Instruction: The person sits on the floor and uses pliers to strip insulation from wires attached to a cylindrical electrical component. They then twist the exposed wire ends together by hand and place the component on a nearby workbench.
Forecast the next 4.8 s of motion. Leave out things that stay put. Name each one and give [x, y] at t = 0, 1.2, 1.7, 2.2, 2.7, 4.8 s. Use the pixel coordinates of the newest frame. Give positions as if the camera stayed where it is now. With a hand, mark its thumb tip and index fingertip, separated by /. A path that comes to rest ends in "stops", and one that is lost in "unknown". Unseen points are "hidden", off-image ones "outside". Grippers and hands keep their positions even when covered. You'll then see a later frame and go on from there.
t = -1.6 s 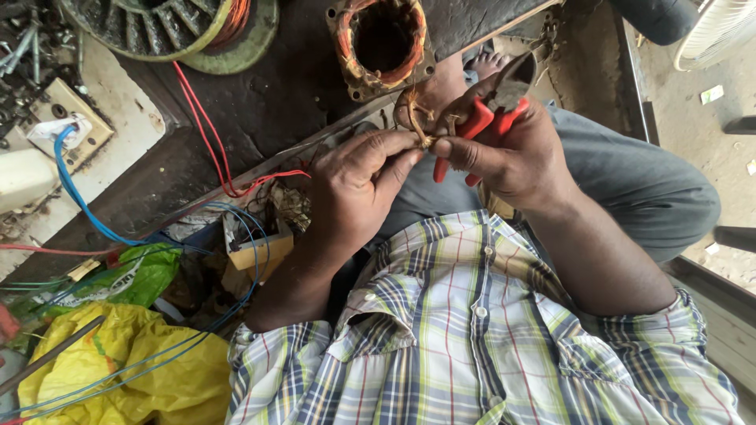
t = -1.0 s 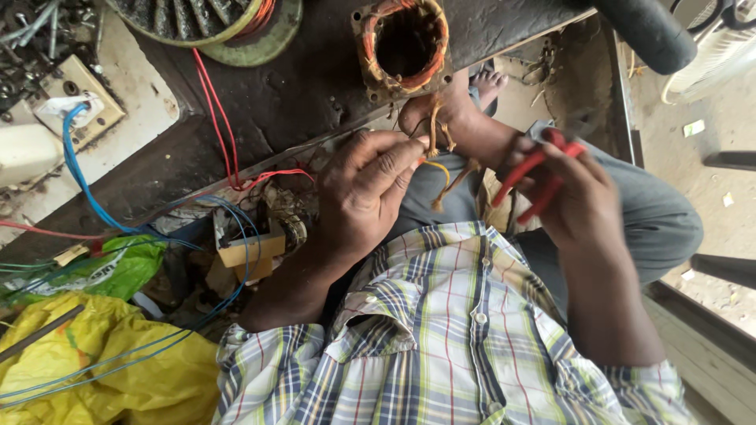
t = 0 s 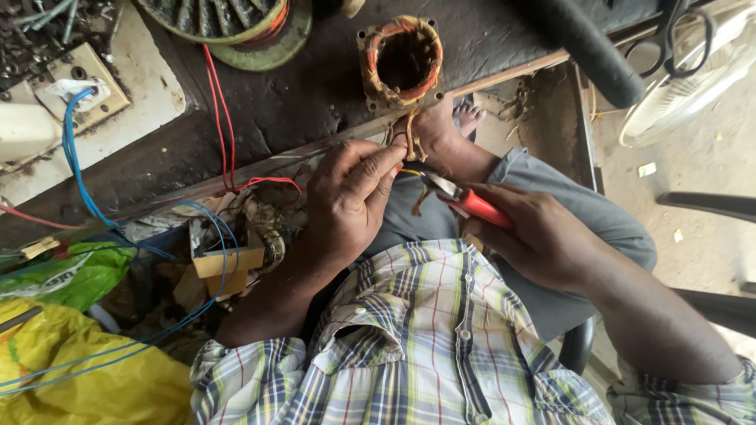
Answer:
red-handled cutting pliers: [463, 198] [444, 178] [439, 183] [434, 177] [456, 196] [507, 171]
left hand: [398, 166]/[403, 147] [404, 173]/[394, 160] [404, 170]/[397, 158] [407, 168]/[397, 160] [364, 144]/[362, 140] unknown
right hand: [467, 231]/[461, 206] [452, 203]/[448, 151] [434, 212]/[431, 181] [422, 195]/[430, 174] [436, 210]/[433, 186] [504, 193]/[498, 190]

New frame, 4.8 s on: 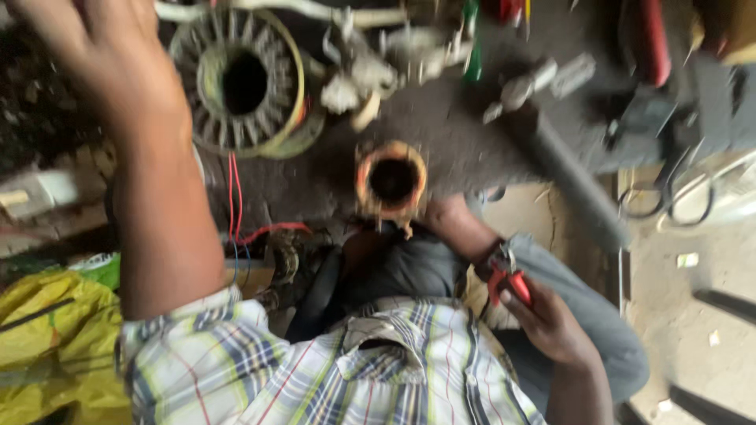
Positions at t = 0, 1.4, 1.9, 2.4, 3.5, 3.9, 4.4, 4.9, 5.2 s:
red-handled cutting pliers: [509, 277] [539, 123] [539, 123] hidden hidden hidden hidden hidden hidden
right hand: [503, 298]/[498, 292] [425, 249]/[449, 243] [399, 317]/[420, 299] [380, 323]/[402, 297] [400, 298]/[394, 290] [401, 298]/[396, 299] [402, 294]/[396, 295] [396, 286]/[390, 278] [395, 285]/[394, 282]

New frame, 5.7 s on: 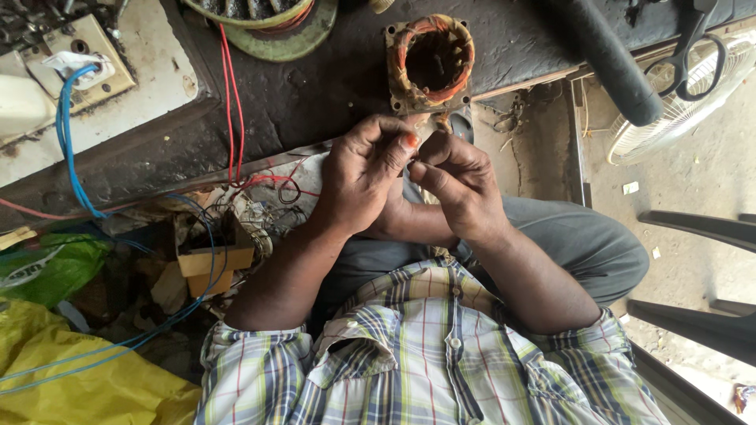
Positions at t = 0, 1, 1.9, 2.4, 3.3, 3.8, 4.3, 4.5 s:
left hand: [407, 143]/[414, 137] [407, 140]/[413, 136] [405, 137]/[408, 130] [402, 136]/[404, 126] [420, 161]/[423, 153] [413, 157]/[416, 152] [420, 165]/[409, 139] [430, 158]/[418, 136]
right hand: [417, 174]/[421, 175] [425, 164]/[426, 158] [422, 165]/[424, 161] [421, 166]/[422, 160] [429, 167]/[438, 160] [442, 164]/[448, 159] [449, 142]/[453, 143] [452, 150]/[453, 148]

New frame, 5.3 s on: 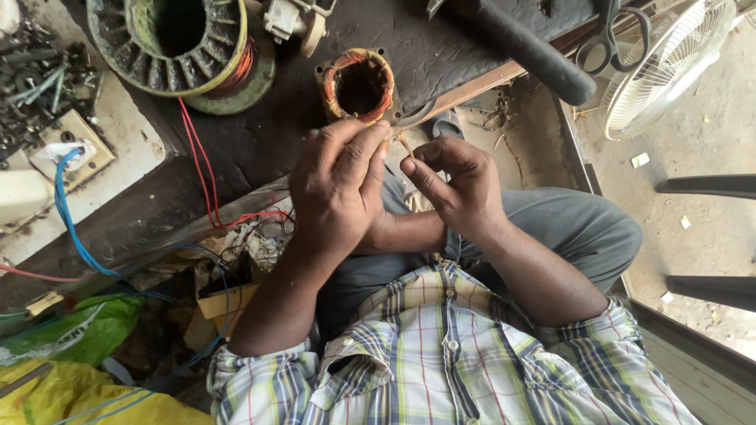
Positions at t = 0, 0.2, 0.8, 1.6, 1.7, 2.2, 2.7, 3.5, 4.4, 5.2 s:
left hand: [388, 146]/[383, 122] [386, 148]/[398, 117] [392, 159]/[403, 137] [399, 159]/[407, 137] [398, 160]/[406, 138] [403, 159]/[411, 141] [402, 156]/[409, 141] [409, 155]/[414, 138] [382, 159]/[394, 137] [383, 144]/[393, 126]
right hand: [407, 166]/[415, 167] [408, 164]/[416, 162] [408, 169]/[417, 155] [417, 162]/[416, 145] [417, 163]/[415, 146] [422, 167]/[421, 155] [425, 166]/[419, 152] [423, 159]/[432, 149] [421, 179]/[424, 171] [404, 154]/[405, 140]

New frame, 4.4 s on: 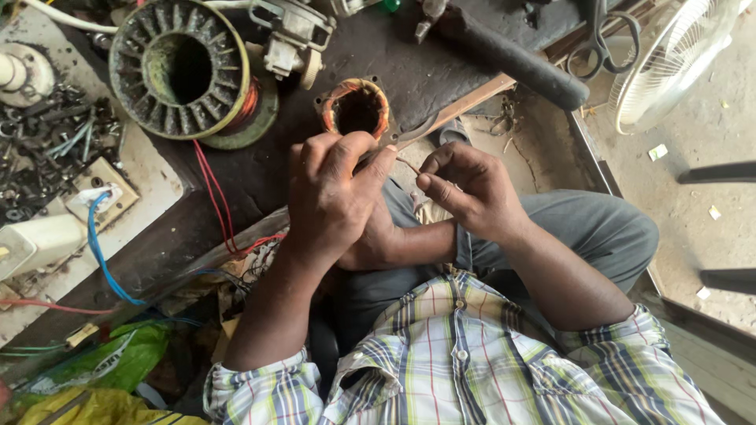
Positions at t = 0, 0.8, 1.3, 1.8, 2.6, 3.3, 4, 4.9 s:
left hand: [382, 168]/[391, 147] [382, 155]/[389, 137] [387, 152]/[393, 140] [389, 152]/[389, 140] [377, 142]/[380, 130] [374, 145]/[375, 134] [384, 175]/[374, 164] [386, 183]/[386, 183]
right hand: [423, 184]/[425, 177] [404, 162]/[403, 148] [408, 167]/[409, 153] [423, 185]/[422, 173] [456, 173]/[444, 165] [406, 185]/[406, 161] [404, 178]/[398, 169] [397, 182]/[390, 187]

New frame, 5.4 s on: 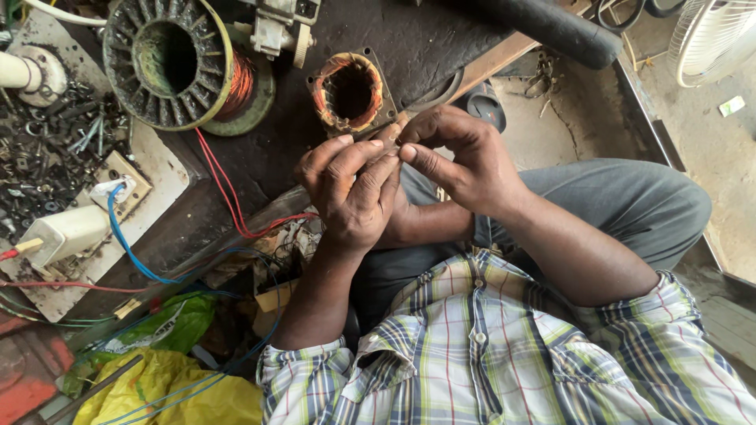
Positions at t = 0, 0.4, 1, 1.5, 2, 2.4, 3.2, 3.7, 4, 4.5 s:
motor stator with copper windings and lead wires: [351, 94] [351, 94] [351, 94] [351, 94] [365, 94] [372, 94] [362, 97] [357, 99] [359, 99] [364, 93]
left hand: [400, 156]/[395, 155] [396, 174]/[381, 165] [377, 167]/[360, 156] [376, 165]/[356, 152] [372, 167]/[354, 153] [353, 158]/[331, 140] [345, 152]/[317, 116] [342, 150]/[316, 117] [346, 146]/[320, 117] [384, 142]/[374, 128]
right hand: [408, 154]/[410, 146] [426, 134]/[427, 134] [444, 110]/[436, 121] [465, 71]/[458, 85] [449, 50]/[443, 61] [451, 55]/[443, 66] [438, 142]/[429, 142] [414, 169]/[405, 163] [403, 176]/[398, 172] [392, 186]/[391, 175]

